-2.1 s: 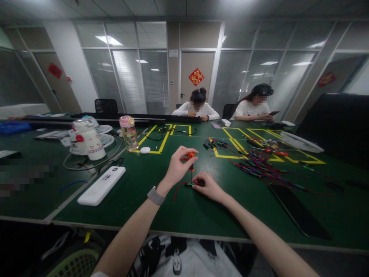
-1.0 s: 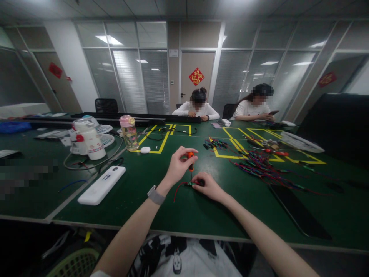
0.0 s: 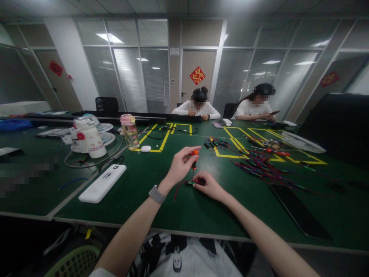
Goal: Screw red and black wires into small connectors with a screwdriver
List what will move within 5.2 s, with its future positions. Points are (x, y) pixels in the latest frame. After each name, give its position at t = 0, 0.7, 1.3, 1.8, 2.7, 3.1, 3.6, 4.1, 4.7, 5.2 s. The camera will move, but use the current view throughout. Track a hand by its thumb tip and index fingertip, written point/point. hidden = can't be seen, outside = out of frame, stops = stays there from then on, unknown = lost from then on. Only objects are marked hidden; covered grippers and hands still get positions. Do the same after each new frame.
orange and black screwdriver: (194, 162) (190, 163) (190, 160) (190, 172) (192, 178) (192, 178) (189, 170) (184, 162) (187, 164) (194, 164)
left hand: (197, 156)/(201, 148) (196, 155)/(196, 149) (191, 152)/(193, 144) (194, 181)/(192, 176) (190, 184)/(191, 182) (190, 185)/(191, 182) (195, 177)/(191, 174) (182, 147)/(185, 154) (185, 149)/(188, 155) (198, 152)/(205, 152)

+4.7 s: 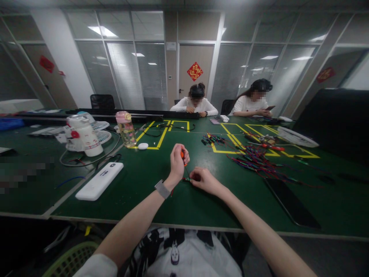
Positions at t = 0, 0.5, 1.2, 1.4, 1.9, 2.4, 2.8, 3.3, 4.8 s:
orange and black screwdriver: (184, 160) (191, 160) (193, 162) (192, 162) (193, 160) (191, 157) (188, 158) (185, 156) (178, 154)
left hand: (182, 145)/(185, 151) (195, 148)/(202, 148) (198, 151)/(205, 153) (196, 152)/(206, 152) (199, 153)/(201, 149) (194, 151)/(200, 143) (190, 151)/(194, 140) (188, 150)/(187, 139) (179, 146)/(176, 138)
right hand: (193, 182)/(190, 181) (194, 182)/(191, 181) (193, 184)/(190, 180) (193, 185)/(190, 180) (193, 185)/(189, 180) (193, 185)/(189, 181) (194, 184)/(190, 181) (195, 184)/(190, 181) (192, 169)/(191, 171)

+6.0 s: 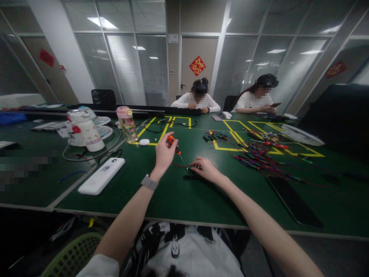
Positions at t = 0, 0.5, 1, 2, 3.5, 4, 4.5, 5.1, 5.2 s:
small connector with red and black wires: (190, 168) (187, 175) (188, 171) (201, 140) hidden hidden hidden hidden hidden
small connector with red and black wires: hidden hidden hidden hidden hidden (244, 158) (243, 155) (201, 160) (192, 167)
right hand: (193, 169)/(189, 167) (189, 178)/(187, 175) (191, 175)/(189, 172) (201, 141)/(202, 141) unknown

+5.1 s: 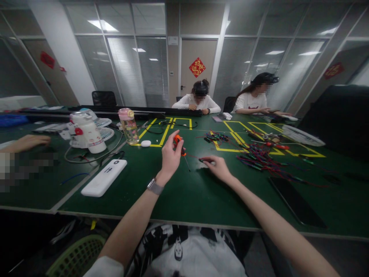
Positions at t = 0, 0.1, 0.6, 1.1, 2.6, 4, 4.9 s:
orange and black screwdriver: (182, 150) (180, 149) (187, 154) (190, 157) (195, 160) (188, 158) (191, 158)
small connector with red and black wires: (203, 161) (194, 168) (188, 178) stops
left hand: (182, 141)/(179, 131) (180, 139)/(176, 129) (190, 149)/(188, 140) (193, 152)/(192, 142) (200, 153)/(202, 148) (194, 148)/(194, 147) (192, 147)/(200, 144)
right hand: (206, 161)/(202, 159) (196, 168)/(192, 166) (189, 181)/(188, 179) (189, 181)/(189, 179) (193, 182)/(190, 178) stops

